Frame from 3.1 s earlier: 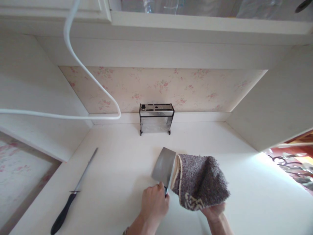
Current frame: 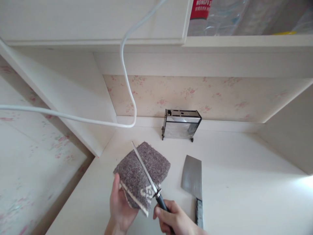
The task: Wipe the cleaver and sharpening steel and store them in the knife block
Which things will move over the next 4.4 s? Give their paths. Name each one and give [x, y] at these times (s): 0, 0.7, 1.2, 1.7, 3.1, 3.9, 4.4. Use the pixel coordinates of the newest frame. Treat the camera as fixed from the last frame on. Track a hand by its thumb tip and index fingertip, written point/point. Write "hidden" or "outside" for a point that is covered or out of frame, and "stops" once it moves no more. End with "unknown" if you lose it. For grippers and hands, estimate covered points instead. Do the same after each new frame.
black-handled sharpening steel: [155, 189] [154, 202] [160, 194] [165, 187] [161, 186] hidden hidden
gray-brown cloth: [142, 175] [148, 179] [131, 163] [124, 169] [140, 181] [132, 166] [119, 169]
left hand: [123, 175]/[135, 172] [152, 181]/[151, 178] [135, 163]/[133, 157] [121, 174]/[123, 165] [145, 197]/[142, 193] [136, 170]/[134, 164] [123, 167]/[122, 162]
right hand: [156, 207]/[154, 218] [149, 218]/[153, 226] unknown

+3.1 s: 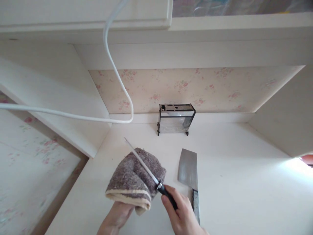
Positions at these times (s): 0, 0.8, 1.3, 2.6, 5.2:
black-handled sharpening steel: [157, 183] hidden hidden [171, 183] [170, 186]
gray-brown cloth: [136, 179] [127, 165] [114, 169] [130, 181] [247, 193]
left hand: [142, 195]/[138, 191] [131, 168]/[129, 163] [117, 167]/[116, 161] [135, 180]/[133, 175] [166, 176]/[168, 181]

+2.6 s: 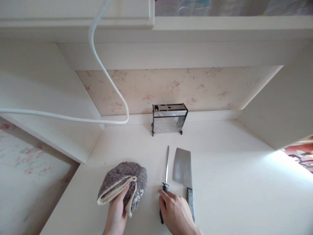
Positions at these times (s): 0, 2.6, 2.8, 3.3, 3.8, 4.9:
steel cleaver: [184, 175] [184, 175] [184, 175] [183, 172] hidden [189, 96]
gray-brown cloth: [123, 184] [235, 187] [240, 186] stops
left hand: [129, 183]/[126, 178] [160, 177]/[162, 182] [161, 174]/[162, 179] [158, 173]/[158, 179] [158, 176]/[159, 181] [157, 177]/[159, 182]
right hand: [164, 196]/[158, 193] [240, 171]/[247, 165] [216, 189]/[208, 184] [197, 212]/[194, 212] unknown

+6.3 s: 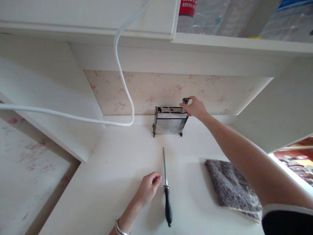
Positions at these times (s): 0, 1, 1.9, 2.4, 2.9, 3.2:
black-handled sharpening steel: [166, 185] [171, 164] [172, 82] [177, 87] [173, 101] [172, 102]
left hand: [162, 177]/[163, 182] [173, 166]/[179, 166] [177, 74]/[172, 74] [184, 80]/[180, 79] [177, 103]/[174, 102] [177, 105]/[173, 104]
right hand: [181, 104]/[187, 100] [212, 163]/[209, 164] stops

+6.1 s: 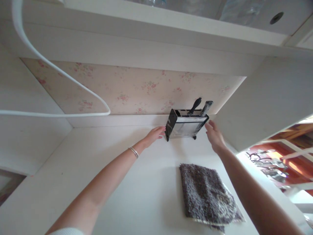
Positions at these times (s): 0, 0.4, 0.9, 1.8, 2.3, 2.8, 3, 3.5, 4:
gray-brown cloth: [208, 195] [208, 193] [214, 174] [197, 182] stops
left hand: [165, 127]/[167, 129] [143, 165]/[146, 168] [133, 176]/[136, 177] [130, 174]/[133, 177] stops
right hand: [205, 127]/[204, 125] [186, 189]/[193, 176] [200, 170]/[203, 161] [131, 179]/[130, 184] stops

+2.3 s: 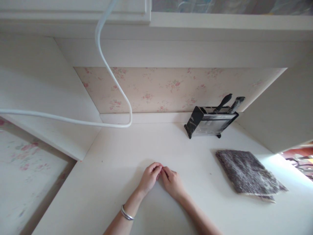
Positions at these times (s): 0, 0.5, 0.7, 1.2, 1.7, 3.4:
left hand: [162, 166]/[163, 169] [162, 166]/[163, 169] [162, 166]/[163, 168] [162, 166]/[164, 168] [162, 166]/[164, 168] [169, 165]/[172, 159]
right hand: [162, 171]/[160, 174] [162, 171]/[160, 174] [162, 171]/[160, 174] [162, 170]/[159, 174] [162, 171]/[159, 174] [189, 157]/[189, 150]

